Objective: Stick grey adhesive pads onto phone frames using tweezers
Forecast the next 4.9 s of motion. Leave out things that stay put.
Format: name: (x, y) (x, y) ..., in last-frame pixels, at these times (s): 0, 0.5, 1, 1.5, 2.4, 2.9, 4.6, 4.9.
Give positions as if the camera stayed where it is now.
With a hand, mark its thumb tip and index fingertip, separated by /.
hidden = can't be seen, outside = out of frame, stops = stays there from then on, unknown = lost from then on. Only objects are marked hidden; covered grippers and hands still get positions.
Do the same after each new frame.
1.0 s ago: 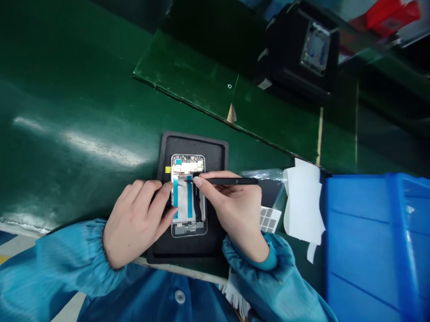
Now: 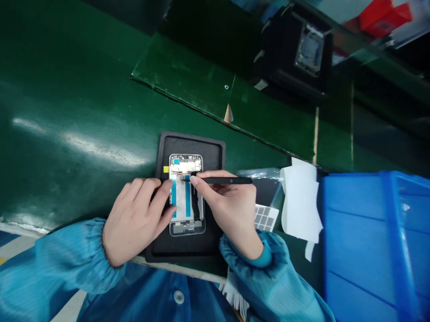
black tweezers: (218, 181) (218, 180) (242, 184) (298, 225) (344, 219) (335, 219) (342, 217) (341, 217)
black tray with long tape strip and phone frame: (301, 50) (301, 50) (301, 50) (301, 50) (301, 50) (333, 34) (207, 244) (207, 244)
left hand: (172, 204)/(170, 182) (172, 204)/(171, 181) (173, 201)/(181, 176) (169, 205)/(174, 188) (239, 107)/(219, 101) (277, 101)/(276, 86) (189, 123)/(184, 115) (227, 130)/(224, 121)
right hand: (192, 178)/(196, 177) (193, 177)/(196, 177) (211, 177)/(215, 174) (257, 209)/(262, 206) (333, 208)/(319, 202) (326, 209)/(321, 205) (323, 202)/(317, 198) (321, 202)/(316, 198)

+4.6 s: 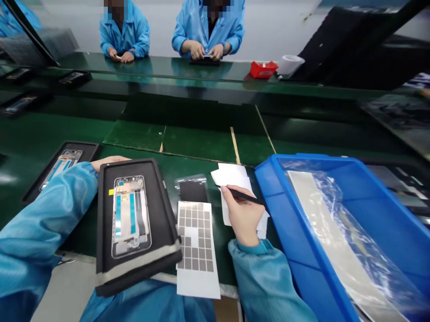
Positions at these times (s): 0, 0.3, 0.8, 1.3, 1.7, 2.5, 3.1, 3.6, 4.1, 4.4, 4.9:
black tweezers: (241, 195) (238, 195) (236, 188) (242, 194) (240, 194) (240, 190) (154, 190) (154, 192) stops
left hand: (132, 158)/(130, 155) (149, 157)/(148, 153) (202, 186)/(204, 178) (209, 184)/(210, 188) (209, 184)/(209, 188) (150, 172)/(153, 163) (119, 236)/(128, 218) (124, 216)/(126, 201) (125, 213)/(127, 198) (125, 213)/(127, 199) (127, 214)/(134, 199)
right hand: (223, 187)/(226, 186) (221, 187)/(224, 186) (220, 183)/(222, 181) (223, 188)/(226, 185) (221, 189)/(225, 186) (223, 184)/(228, 184) (139, 191)/(143, 191) (139, 193)/(142, 194) stops

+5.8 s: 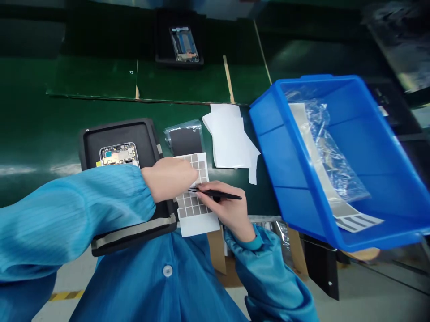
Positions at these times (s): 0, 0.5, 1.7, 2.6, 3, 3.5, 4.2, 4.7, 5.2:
black tweezers: (216, 193) (216, 194) (157, 198) (145, 181) (143, 160) (139, 156) (140, 158) (142, 160) (172, 169)
grey adhesive pad: hidden (188, 192) (127, 207) (121, 194) (123, 173) (122, 171) stops
left hand: (181, 179)/(182, 183) (178, 179)/(181, 184) (106, 207)/(112, 213) (94, 184)/(101, 174) (103, 184)/(105, 175) (104, 183)/(106, 174) (105, 183)/(107, 173) (105, 185)/(117, 167) (106, 189)/(117, 173)
right hand: (197, 193)/(198, 189) (199, 194)/(200, 190) (135, 205)/(134, 200) (127, 184)/(127, 180) (125, 164)/(127, 162) (122, 161)/(125, 160) (123, 162)/(125, 161) (126, 163)/(127, 160) (149, 169)/(152, 166)

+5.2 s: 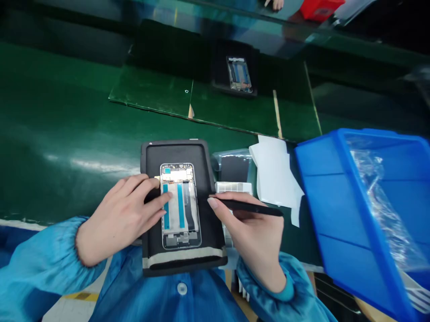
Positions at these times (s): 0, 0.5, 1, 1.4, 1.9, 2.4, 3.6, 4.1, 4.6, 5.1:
black tweezers: (242, 206) (262, 224) (253, 239) (312, 220) (303, 167) (290, 169) (285, 171) (286, 169) (289, 171) (202, 167)
black tray with long tape strip and phone frame: (181, 206) (175, 200) (161, 200) (80, 153) (90, 149) stops
left hand: (159, 207)/(170, 192) (137, 188)/(134, 170) (147, 185)/(141, 184) (66, 143)/(50, 154) (234, 164)/(232, 151) (239, 158)/(236, 157) (240, 158)/(230, 163) (239, 159)/(227, 163) (193, 174)/(193, 162) (158, 191)/(161, 173)
right hand: (210, 198)/(214, 195) (236, 217)/(241, 210) (231, 237)/(230, 231) (283, 214)/(282, 209) (282, 163)/(283, 159) (270, 163)/(270, 158) (264, 165)/(268, 161) (265, 162)/(268, 160) (259, 168)/(260, 167) (178, 169)/(181, 168)

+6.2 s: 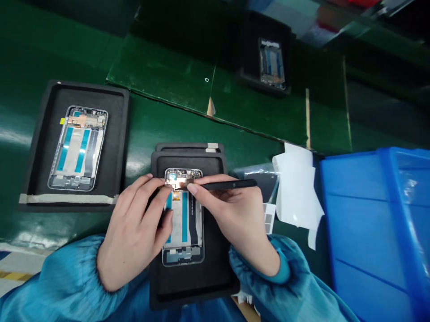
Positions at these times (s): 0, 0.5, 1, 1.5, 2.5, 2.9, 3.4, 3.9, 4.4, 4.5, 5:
black tweezers: (220, 185) (271, 208) (314, 258) (287, 260) (286, 259) (346, 289) (291, 281) (260, 254) (223, 202) stops
grey adhesive pad: hidden hidden hidden (241, 238) (242, 238) (264, 256) (215, 256) (198, 235) (177, 199) stops
left hand: (167, 210)/(174, 188) (167, 216)/(179, 192) (248, 236)/(244, 227) (236, 224)/(240, 226) (237, 224)/(241, 227) (264, 238)/(272, 236) (214, 252)/(216, 259) (173, 228)/(181, 207) (159, 212)/(164, 195) stops
right hand: (189, 184)/(194, 182) (222, 195)/(227, 190) (281, 244)/(288, 240) (260, 250)/(265, 245) (260, 250)/(262, 245) (296, 266)/(309, 266) (246, 267)/(258, 261) (222, 239)/(228, 236) (191, 197)/(195, 197) stops

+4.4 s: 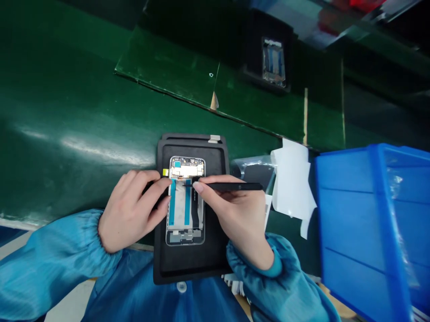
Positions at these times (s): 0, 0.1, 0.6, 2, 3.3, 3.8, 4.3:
black tweezers: (226, 186) (226, 185) (225, 184) (247, 196) (375, 223) (333, 186) (340, 196)
plain black tray with phone frame: (192, 209) (192, 209) (192, 209) (192, 209) hidden (136, 183) (136, 183)
left hand: (165, 196)/(170, 181) (164, 197)/(169, 181) (165, 196)/(169, 181) (168, 199)/(184, 179) unknown
right hand: (195, 182)/(199, 182) (196, 182)/(200, 181) (195, 181)/(199, 179) (214, 188)/(220, 185) (333, 207)/(334, 201) (312, 178)/(313, 172) (308, 186)/(317, 182)

